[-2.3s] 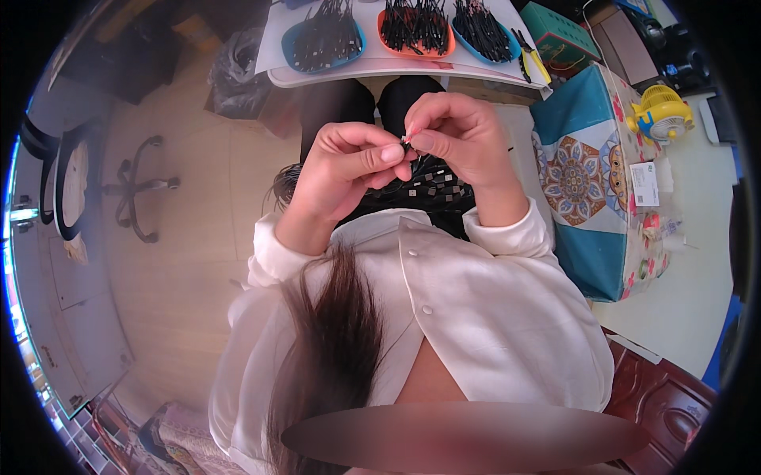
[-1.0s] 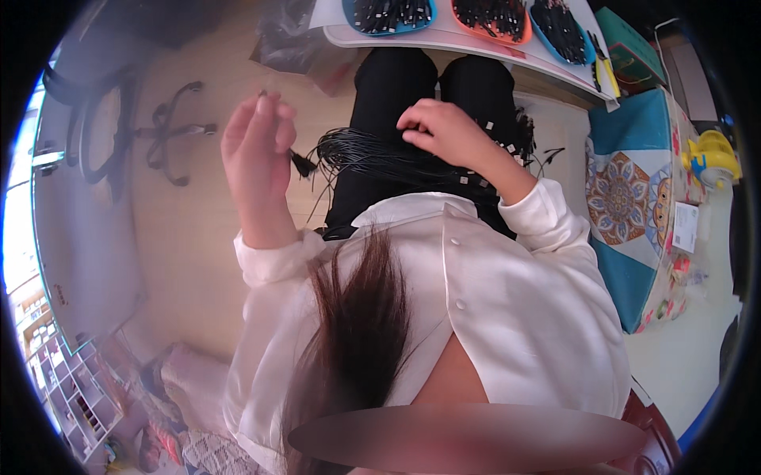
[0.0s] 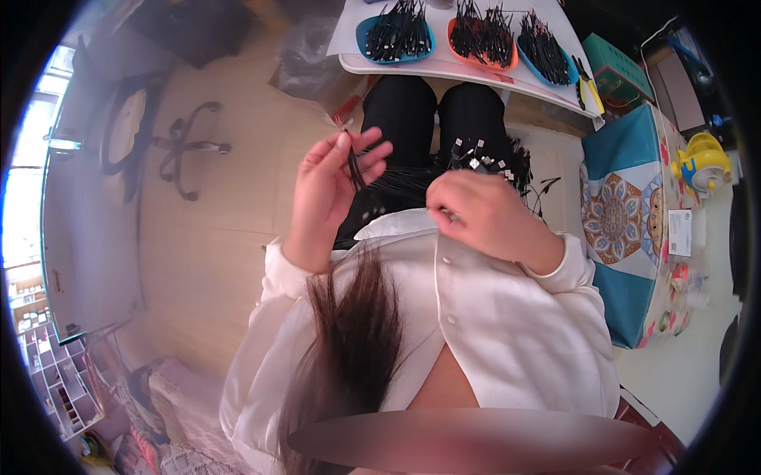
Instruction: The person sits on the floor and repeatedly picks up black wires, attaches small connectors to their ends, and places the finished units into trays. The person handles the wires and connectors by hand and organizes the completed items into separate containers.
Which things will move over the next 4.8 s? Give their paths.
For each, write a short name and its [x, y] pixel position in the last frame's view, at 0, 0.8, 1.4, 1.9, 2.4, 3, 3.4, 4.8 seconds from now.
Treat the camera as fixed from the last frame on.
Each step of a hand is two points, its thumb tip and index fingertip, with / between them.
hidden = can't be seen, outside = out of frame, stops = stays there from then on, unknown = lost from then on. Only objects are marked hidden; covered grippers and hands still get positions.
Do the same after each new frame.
bunch of short black connector cables: [354, 169] [427, 110] [435, 108] [439, 114] [444, 128] [450, 155] stops
long black USB cable: [398, 180] [434, 169] [440, 160] [441, 164] hidden hidden hidden hidden
left hand: [339, 136]/[355, 136] [418, 102]/[429, 102] [434, 115]/[437, 105] [438, 119]/[446, 111] [433, 126]/[450, 133] [440, 150]/[456, 157] [446, 152]/[461, 156] [445, 153]/[448, 164]
right hand: [444, 208]/[449, 202] [436, 108]/[428, 101] [452, 114]/[455, 106] [450, 109]/[451, 101] [462, 118]/[451, 117] [461, 140]/[446, 136] [461, 137]/[452, 128] [476, 160]/[464, 133]

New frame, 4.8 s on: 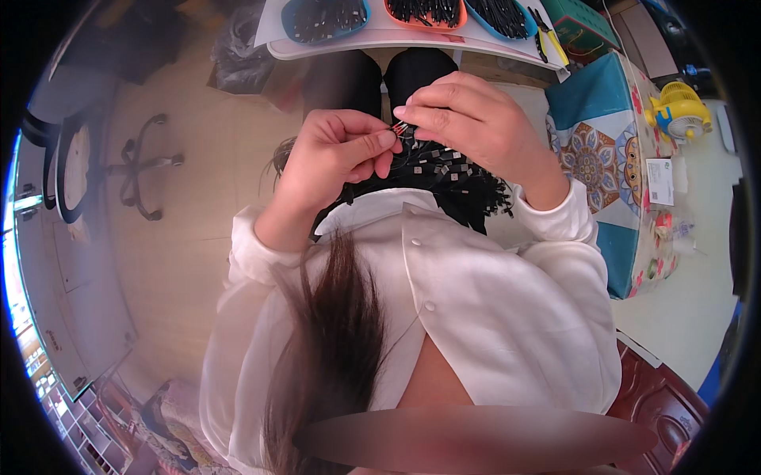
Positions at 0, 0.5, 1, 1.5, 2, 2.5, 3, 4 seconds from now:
bunch of short black connector cables: [395, 131] [408, 140] [400, 134] [409, 139] [395, 143] [389, 127] [394, 104] [402, 48]
left hand: [392, 136]/[398, 147] [398, 148]/[402, 144] [392, 141]/[395, 136] [394, 151]/[403, 136] [380, 142]/[394, 146] [375, 122]/[388, 119] [388, 94]/[403, 90] [395, 51]/[409, 47]
right hand: [429, 136]/[411, 110] [428, 142]/[428, 135] [432, 145]/[431, 125] [416, 139]/[419, 156] [416, 151]/[412, 134] [408, 142]/[411, 116] [426, 91]/[426, 84] [427, 55]/[431, 30]

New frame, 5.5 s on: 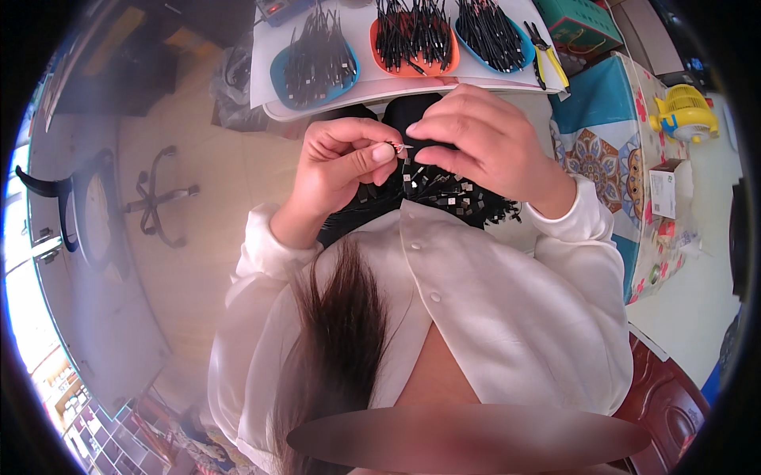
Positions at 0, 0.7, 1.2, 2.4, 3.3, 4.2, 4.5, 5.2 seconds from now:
bunch of short black connector cables: [391, 148] [391, 160] [398, 165] hidden hidden hidden hidden hidden
left hand: [386, 146]/[397, 142] [380, 151]/[394, 149] [391, 166]/[400, 161] outside outside outside stops
right hand: [422, 156]/[425, 134] [419, 159]/[415, 142] [417, 167]/[412, 153] [412, 145]/[410, 139] [419, 144]/[415, 139] stops

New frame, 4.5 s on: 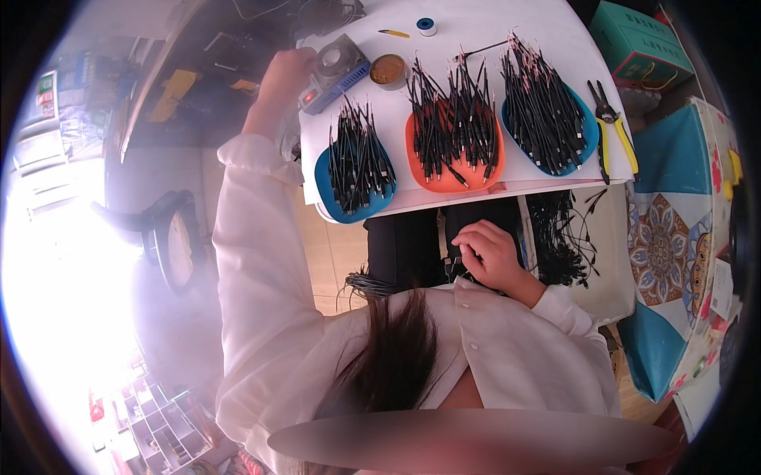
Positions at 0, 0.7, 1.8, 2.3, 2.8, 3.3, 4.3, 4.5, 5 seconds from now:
bunch of short black connector cables: hidden hidden [213, 304] [405, 388] [402, 399] [435, 366] hidden hidden hidden
long black USB cable: hidden hidden [289, 388] [431, 383] [451, 361] [455, 372] hidden hidden hidden
left hand: [313, 62]/[315, 60] [315, 64]/[316, 59] [170, 262]/[178, 235] [386, 344]/[379, 340] [394, 361]/[383, 354] [414, 339]/[440, 341] [359, 186]/[359, 177] [368, 134]/[362, 137] [367, 115]/[365, 113]
right hand: [465, 246]/[462, 242] [465, 245]/[463, 242] [462, 246]/[456, 245] [445, 359]/[435, 347] [449, 361]/[443, 353] [481, 354]/[448, 331] [548, 217]/[548, 218] [510, 207]/[512, 205] [438, 115]/[449, 111]

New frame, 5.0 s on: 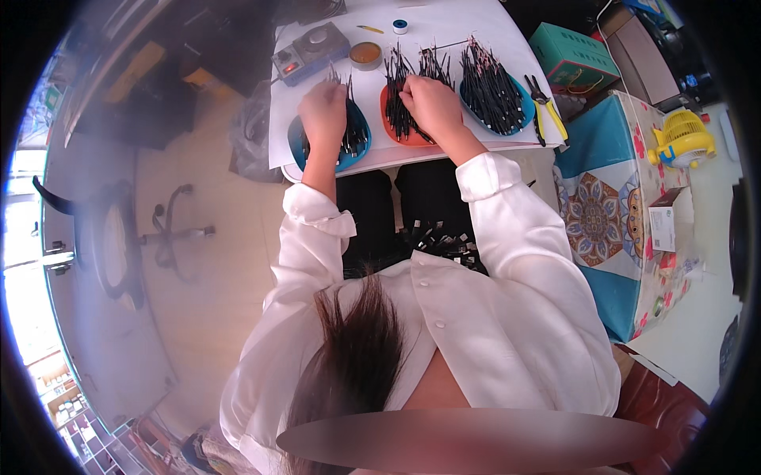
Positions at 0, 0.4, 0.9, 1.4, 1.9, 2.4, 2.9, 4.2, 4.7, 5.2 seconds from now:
bunch of short black connector cables: [333, 101] [292, 76] [429, 123] [418, 133] [395, 176] [395, 175] [404, 194] [408, 210] [406, 212] [401, 228]
short black connector cable: [404, 95] [409, 71] [435, 133] hidden hidden hidden hidden hidden hidden hidden
short black connector cable: hidden hidden hidden [499, 91] [410, 152] [416, 161] hidden hidden hidden hidden
left hand: [342, 88]/[337, 89] [307, 79]/[308, 70] [422, 113]/[434, 116] [409, 128]/[421, 130] [385, 148]/[398, 147] [388, 177]/[403, 178] [392, 194]/[409, 198] [398, 203]/[410, 217] [401, 219]/[420, 210] [395, 232]/[412, 232]
right hand: [402, 95]/[411, 93] [405, 73]/[415, 71] [427, 136]/[433, 131] [495, 89]/[501, 93] [412, 172]/[422, 169] [425, 165]/[423, 154] [422, 178]/[412, 170] [417, 196]/[413, 189] [419, 194]/[411, 192] [409, 208]/[403, 214]

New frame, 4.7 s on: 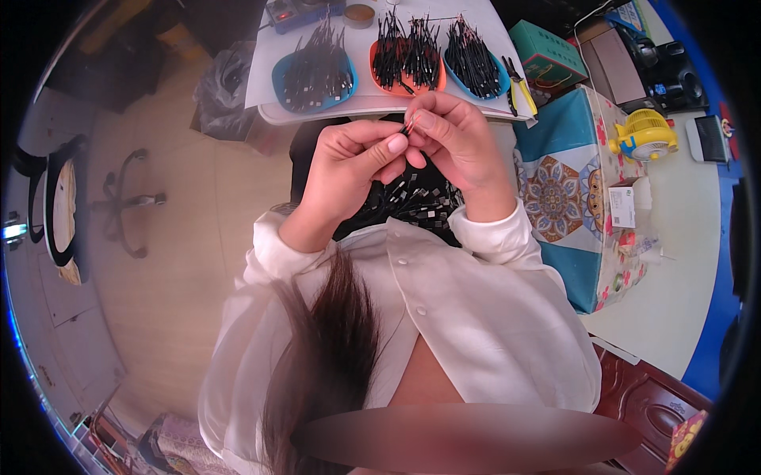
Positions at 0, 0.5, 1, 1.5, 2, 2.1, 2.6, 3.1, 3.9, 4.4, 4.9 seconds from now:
bunch of short black connector cables: [404, 133] [396, 151] [385, 152] [249, 235] [259, 256] [261, 259] [275, 263] [268, 220] [319, 161] [333, 169] [356, 189]
long black USB cable: hidden hidden hidden hidden [275, 228] [276, 229] [289, 232] [308, 224] [351, 276] [355, 281] [360, 277]
left hand: [399, 139]/[417, 133] [390, 155]/[406, 157] [382, 149]/[393, 155] [232, 192]/[244, 187] [238, 219]/[251, 215] [240, 224]/[253, 218] [257, 230]/[269, 225] [241, 197]/[257, 188] [316, 163]/[328, 153] [323, 173]/[342, 173] [349, 192]/[366, 193]
right hand: [421, 114]/[411, 115] [408, 128]/[398, 138] [390, 130]/[385, 146] [336, 210]/[339, 205] [334, 215]/[337, 207] [335, 216]/[340, 210] [338, 217]/[342, 210] [345, 230]/[348, 224] [332, 159]/[331, 153] [358, 162]/[344, 159] [365, 173]/[355, 181]

